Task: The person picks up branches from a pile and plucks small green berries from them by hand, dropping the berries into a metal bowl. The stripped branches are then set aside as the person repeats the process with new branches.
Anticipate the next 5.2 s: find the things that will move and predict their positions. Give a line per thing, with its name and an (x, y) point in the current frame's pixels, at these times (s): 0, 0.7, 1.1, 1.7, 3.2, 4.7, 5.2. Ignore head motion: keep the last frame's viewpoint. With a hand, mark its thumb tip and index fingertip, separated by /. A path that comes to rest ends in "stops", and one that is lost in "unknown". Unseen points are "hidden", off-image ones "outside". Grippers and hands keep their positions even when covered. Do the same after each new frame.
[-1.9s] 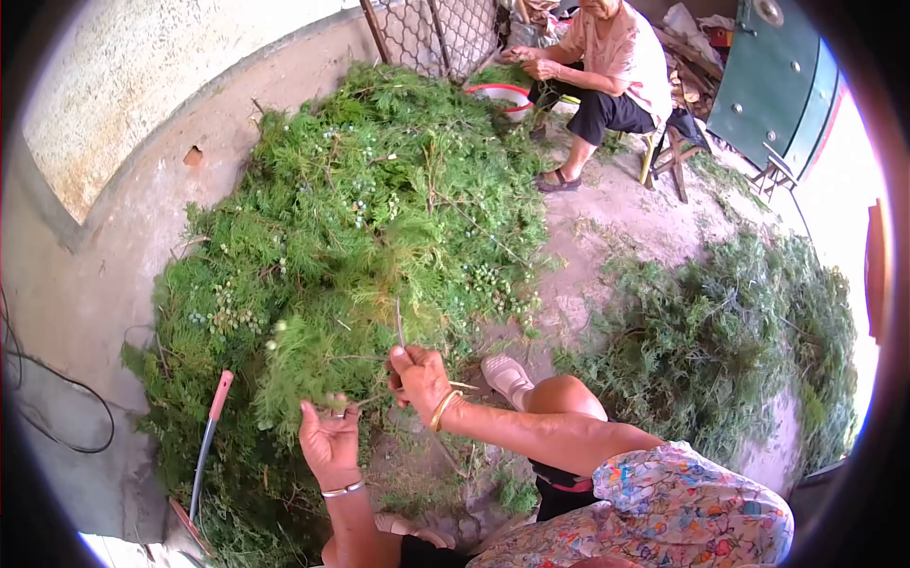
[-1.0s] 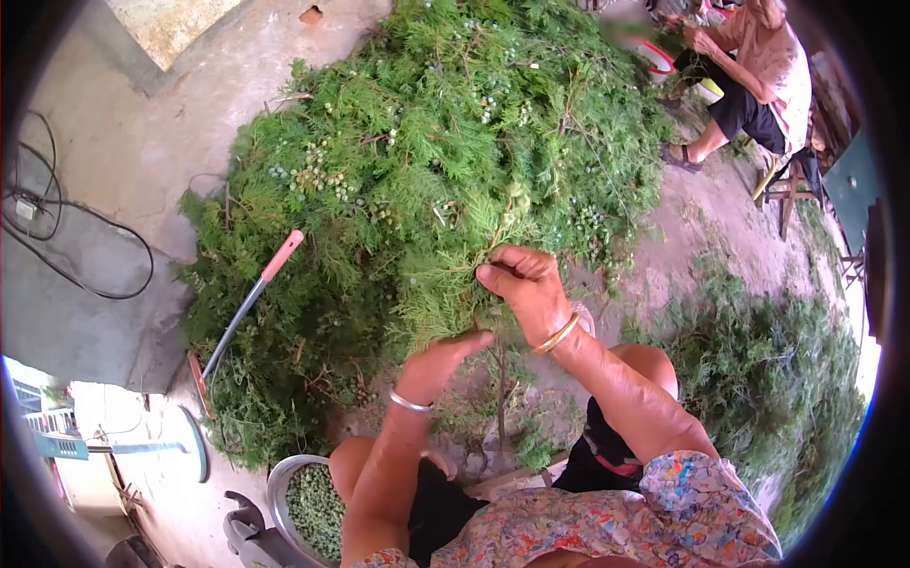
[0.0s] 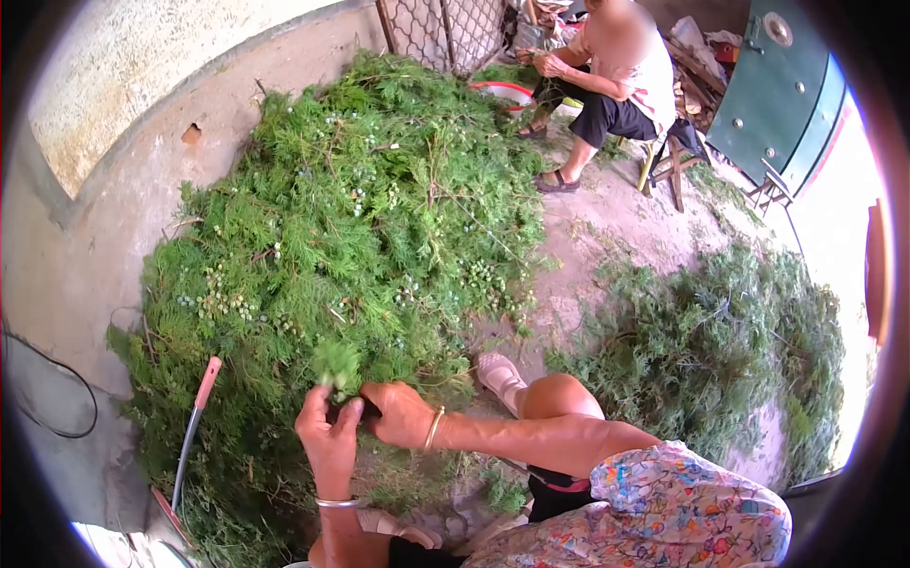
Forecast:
forked cypress branch: (355, 386) (350, 412) (345, 411) (334, 425) (357, 416) (333, 429) (369, 372)
handful of green berries: hidden hidden hidden hidden (325, 429) (299, 432) (343, 433)
left hand: (348, 399)/(336, 389) (307, 400)/(310, 401) (350, 404)/(333, 403) (314, 419)/(323, 430) (305, 409)/(320, 412) (272, 407)/(287, 412) (317, 415)/(329, 413)
right hand: (365, 415)/(372, 403) (357, 414)/(373, 415) (356, 416)/(366, 416) (350, 429)/(361, 431) (352, 400)/(363, 415) (343, 434)/(364, 437) (365, 354)/(371, 371)

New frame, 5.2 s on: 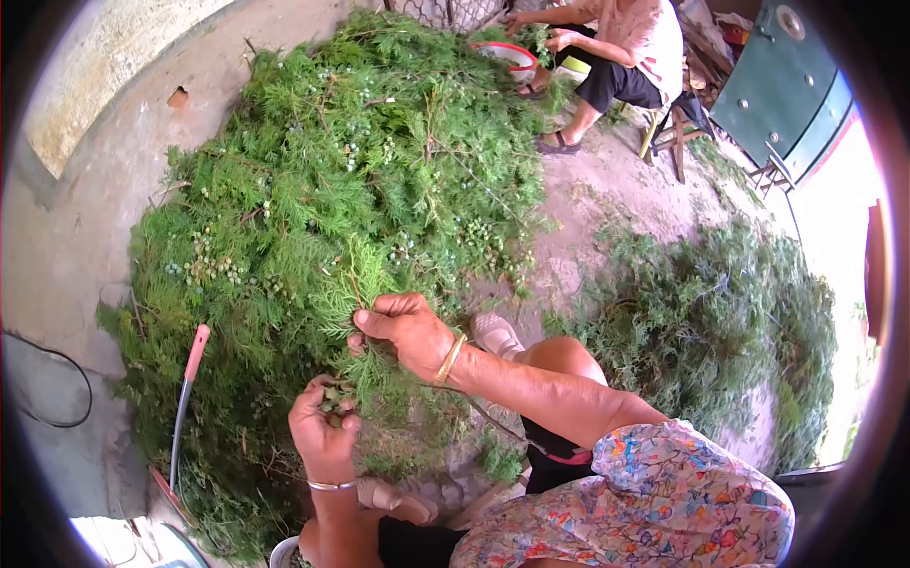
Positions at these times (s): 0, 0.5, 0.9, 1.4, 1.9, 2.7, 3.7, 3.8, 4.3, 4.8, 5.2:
forked cypress branch: (363, 334) (360, 346) (359, 371) (341, 374) (344, 375) (358, 394) (341, 404) (343, 399) (328, 399) (329, 385) (327, 395)
handful of green berries: (336, 402) hidden hidden hidden hidden hidden hidden hidden (274, 420) (251, 416) (280, 408)
left hand: (307, 382)/(321, 380) (390, 393)/(386, 397) (382, 395)/(379, 404) (331, 384)/(338, 384) (338, 381)/(342, 375) (337, 384)/(326, 370) (315, 387)/(318, 385) (308, 386)/(314, 382) (253, 384)/(259, 386) (225, 390)/(239, 400) (294, 374)/(297, 381)
right hand: (358, 314)/(366, 333) (353, 330)/(354, 347) (342, 352)/(352, 350) (344, 370)/(352, 365) (342, 367)/(348, 371) (338, 365)/(350, 378) (345, 398)/(347, 388) (351, 399)/(356, 392) (335, 391)/(340, 395) (343, 378)/(352, 386) (343, 392)/(348, 400)

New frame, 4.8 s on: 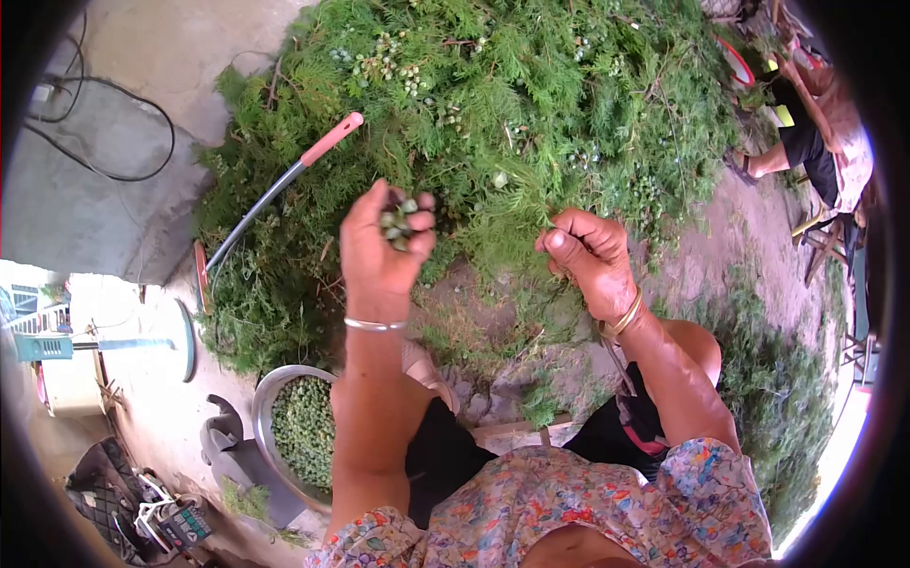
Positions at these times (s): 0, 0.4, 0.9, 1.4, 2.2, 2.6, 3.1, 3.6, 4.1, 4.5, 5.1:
forked cypress branch: (523, 234) (509, 243) (548, 225) (534, 224) (557, 268) (610, 296) (587, 432) (491, 370) (484, 338) (522, 321) (544, 356)
handful of green berries: (398, 222) (439, 230) (486, 240) (464, 239) (243, 388) hidden hidden hidden hidden hidden hidden
left hand: (383, 178)/(396, 196) (485, 202)/(477, 211) (474, 192)/(495, 212) (468, 186)/(473, 189) (229, 368)/(234, 364) (288, 456)/(274, 467) (330, 466)/(346, 447) (522, 391)/(513, 384) (530, 417)/(534, 413) (483, 438)/(452, 389) (426, 393)/(404, 360)
right hand: (548, 235)/(547, 250) (533, 250)/(530, 261) (582, 206)/(571, 221) (562, 221)/(555, 235) (631, 198)/(610, 200) (710, 209)/(693, 196) (787, 338)/(775, 353) (692, 453)/(731, 336) (593, 441)/(595, 421) (602, 438)/(598, 440) (641, 442)/(635, 442)

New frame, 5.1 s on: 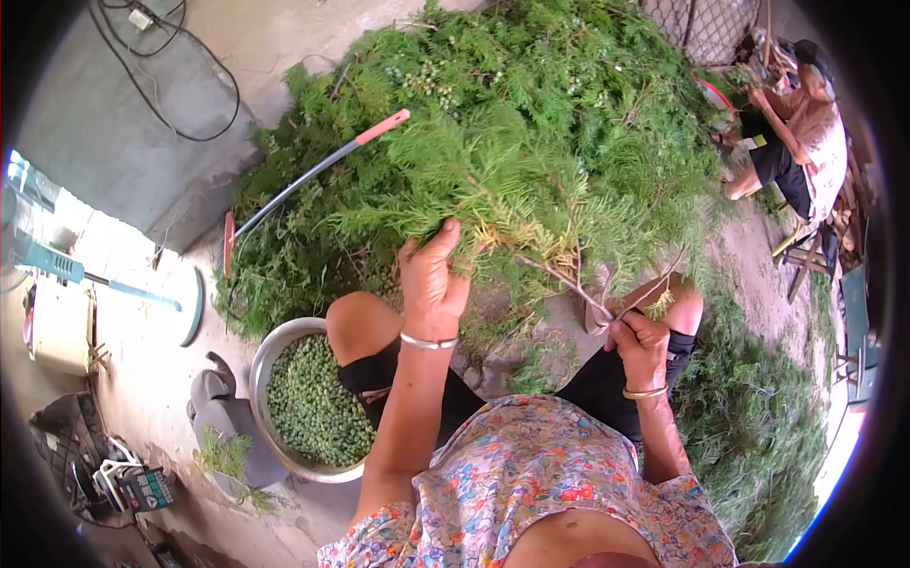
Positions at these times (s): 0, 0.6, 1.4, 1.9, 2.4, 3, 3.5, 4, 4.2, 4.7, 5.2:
forked cypress branch: (526, 213) (545, 203) hidden hidden hidden hidden hidden hidden hidden hidden hidden
small cypress sprig: hidden hidden (538, 276) (538, 276) (547, 255) (496, 192) (565, 208) (571, 170) (518, 181) (493, 206) (495, 194)
left hand: (451, 225)/(439, 206) (405, 213)/(402, 195) (442, 284)/(443, 288) (566, 294)/(558, 282) (582, 292)/(585, 286) (513, 159)/(516, 157) (592, 281)/(607, 263) (570, 218)/(581, 198) (525, 175)/(520, 154) (497, 188)/(498, 175) (495, 164)/(493, 170)
right hand: (614, 327)/(610, 327) (631, 312)/(627, 312) (808, 414)/(805, 417) (631, 168)/(624, 169) (635, 175)/(626, 179) (568, 179)/(567, 215) (573, 159)/(558, 179) (576, 157)/(578, 160) (540, 181)/(540, 185) (514, 212)/(519, 218) (523, 190)/(528, 205)

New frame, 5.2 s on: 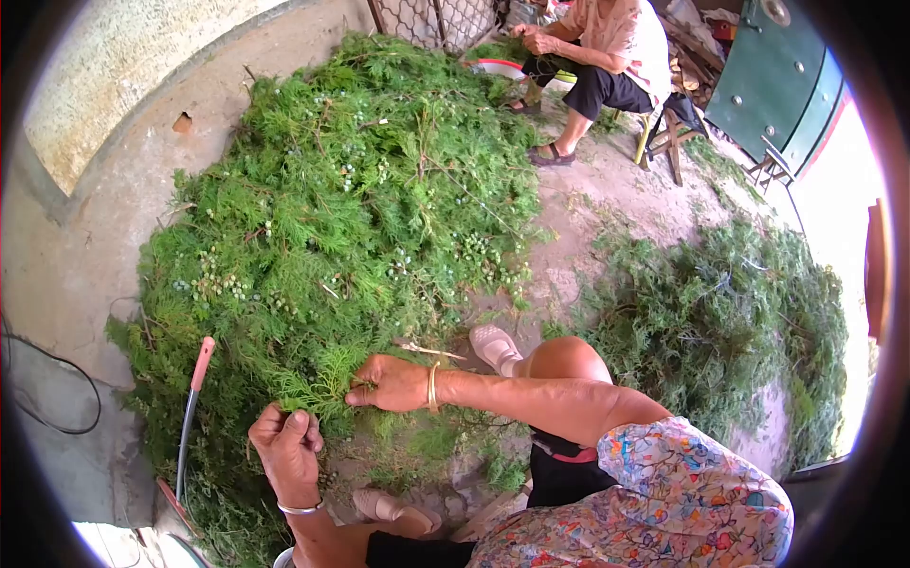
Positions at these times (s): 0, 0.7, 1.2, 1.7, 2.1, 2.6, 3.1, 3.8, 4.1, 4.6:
small cypress sprig: (334, 383) (369, 380) (389, 338) (467, 310) (693, 266) hidden hidden hidden hidden hidden
left hand: (298, 407)/(301, 411) (270, 405)/(276, 398) (310, 403)/(316, 401) (338, 413)/(343, 411) (332, 420)/(335, 420) (259, 447)/(261, 439) outside (269, 418)/(256, 413) (260, 330)/(244, 321) (253, 279)/(242, 278)
right hand: (346, 402)/(365, 401) (390, 377)/(371, 375) (381, 294)/(369, 306) (456, 249)/(430, 259) (750, 213)/(740, 213) (707, 330)/(709, 336) (524, 298)/(513, 298) (374, 363)/(379, 365) (365, 364)/(368, 360) (368, 367)/(370, 362)

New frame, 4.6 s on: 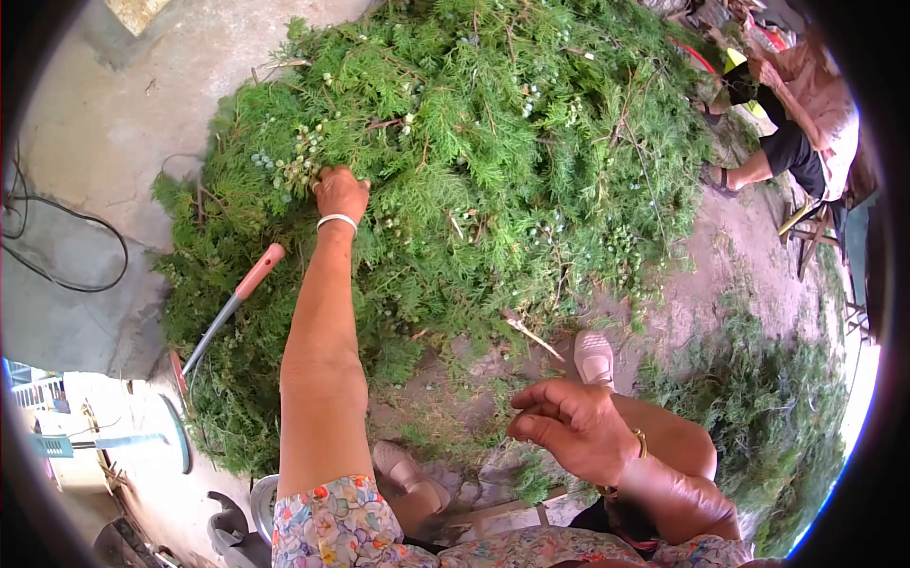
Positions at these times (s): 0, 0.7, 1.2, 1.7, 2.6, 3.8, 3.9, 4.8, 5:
cypress branch with berry clusters: (324, 153) (366, 201) (407, 245) (413, 337) (453, 324) (458, 344) (460, 346) (485, 350) (467, 360)
left hand: (364, 181)/(348, 175) (397, 220)/(375, 208) (418, 253)/(416, 250) (439, 374)/(453, 358) (375, 395)/(385, 381) (418, 435)/(403, 423) (420, 436)/(407, 428) (366, 430)/(374, 423) (335, 424)/(348, 415)
right hand: (523, 422)/(522, 407) (507, 436)/(508, 419) (538, 395)/(550, 363) (505, 373)/(526, 352) (598, 280)/(607, 308) (602, 280)/(625, 320) (599, 286)/(628, 331) (647, 275)/(648, 287) (648, 269)/(646, 286)

